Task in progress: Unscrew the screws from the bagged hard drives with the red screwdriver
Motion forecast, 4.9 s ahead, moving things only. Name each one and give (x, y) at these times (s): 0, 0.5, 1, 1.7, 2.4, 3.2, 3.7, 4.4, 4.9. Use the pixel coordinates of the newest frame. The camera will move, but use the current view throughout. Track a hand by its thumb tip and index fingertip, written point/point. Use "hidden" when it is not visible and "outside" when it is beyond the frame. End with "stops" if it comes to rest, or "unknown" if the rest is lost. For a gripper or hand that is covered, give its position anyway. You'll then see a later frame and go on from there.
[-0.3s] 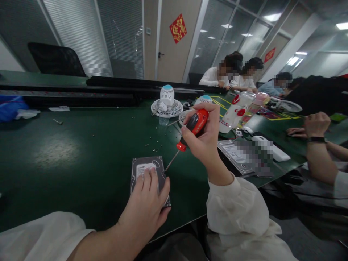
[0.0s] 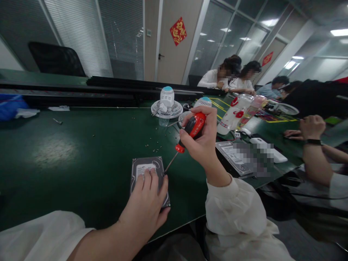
red and black screwdriver: (185, 139) (183, 140) (166, 142) (173, 143) (172, 142) (169, 140) (172, 143) (174, 143) (174, 146)
left hand: (169, 205)/(165, 176) (169, 205)/(165, 174) (169, 205)/(165, 174) (169, 206)/(164, 175) (168, 205)/(164, 175) (167, 212)/(164, 174) (168, 204)/(164, 175) stops
right hand: (181, 131)/(191, 115) (179, 132)/(189, 116) (152, 131)/(160, 118) (162, 125)/(165, 125) (172, 130)/(166, 128) (166, 129)/(165, 124) (165, 130)/(166, 124) (168, 129)/(168, 127) (170, 138)/(166, 130)

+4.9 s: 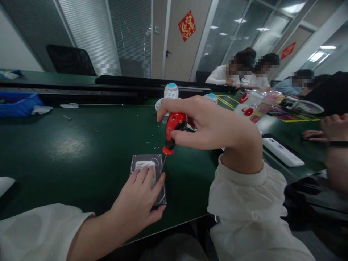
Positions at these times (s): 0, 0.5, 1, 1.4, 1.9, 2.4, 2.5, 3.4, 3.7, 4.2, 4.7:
right hand: (166, 133)/(163, 126) (161, 134)/(160, 125) (161, 131)/(166, 127) (161, 127)/(164, 123) (163, 126)/(161, 120) (167, 127)/(165, 120) (167, 128)/(160, 119) (167, 128)/(161, 119) (167, 128)/(161, 116) (163, 126)/(165, 117) (165, 128)/(163, 116)

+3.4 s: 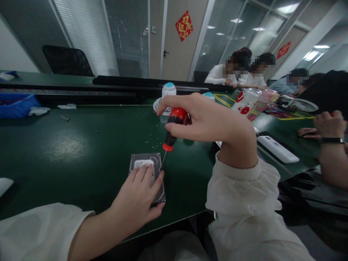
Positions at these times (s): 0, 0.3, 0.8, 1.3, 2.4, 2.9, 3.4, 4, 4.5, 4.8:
right hand: (165, 127)/(159, 118) (164, 127)/(159, 115) (160, 124)/(163, 116) (163, 126)/(161, 115) (160, 129)/(161, 119) (164, 125)/(156, 118) (158, 122)/(156, 118) (170, 124)/(156, 124) (170, 132)/(155, 125) (166, 130)/(156, 124)

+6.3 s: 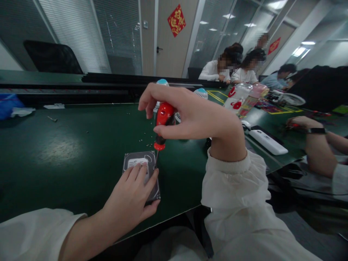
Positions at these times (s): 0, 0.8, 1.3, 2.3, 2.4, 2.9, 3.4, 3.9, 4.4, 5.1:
right hand: (159, 129)/(142, 114) (158, 130)/(142, 112) (151, 127)/(144, 121) (160, 128)/(142, 120) (159, 129)/(141, 120) (163, 129)/(146, 124) (163, 131)/(146, 124) (163, 129)/(147, 122) (164, 128)/(150, 125) (163, 135)/(145, 120)

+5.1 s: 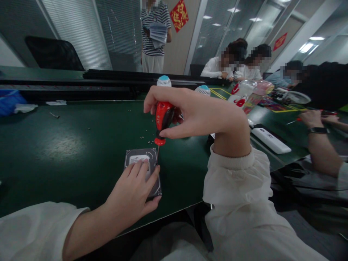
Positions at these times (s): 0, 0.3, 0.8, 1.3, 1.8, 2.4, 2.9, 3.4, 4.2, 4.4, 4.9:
right hand: (165, 131)/(147, 115) (163, 130)/(146, 116) (159, 125)/(149, 119) (164, 126)/(149, 121) (160, 128)/(151, 124) (162, 128)/(150, 120) (155, 126)/(151, 120) (154, 121)/(152, 122) (158, 122)/(145, 116) (152, 121)/(147, 119) (158, 124)/(145, 118)

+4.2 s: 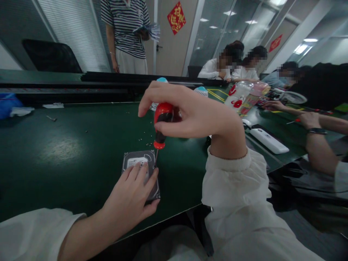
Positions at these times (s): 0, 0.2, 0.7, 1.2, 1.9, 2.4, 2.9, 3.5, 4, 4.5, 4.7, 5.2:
red and black screwdriver: (160, 136) (159, 136) (159, 136) (158, 138) (187, 139) (204, 159) (207, 161) (208, 161) stops
left hand: (156, 195)/(157, 169) (157, 195)/(156, 169) (156, 195)/(156, 169) (154, 193)/(156, 169) (157, 193)/(157, 170) (161, 192)/(159, 172) (153, 167)/(155, 172) (153, 165)/(159, 167) (143, 143)/(144, 143) (142, 140)/(142, 140) (148, 147)/(146, 147) (155, 200)/(157, 193)
right hand: (155, 124)/(141, 119) (149, 124)/(144, 121) (155, 126)/(142, 121) (150, 125)/(141, 123) (193, 123)/(192, 121) (221, 152)/(219, 154) (223, 155)/(223, 158) (224, 156)/(224, 159) (224, 156)/(225, 159) stops

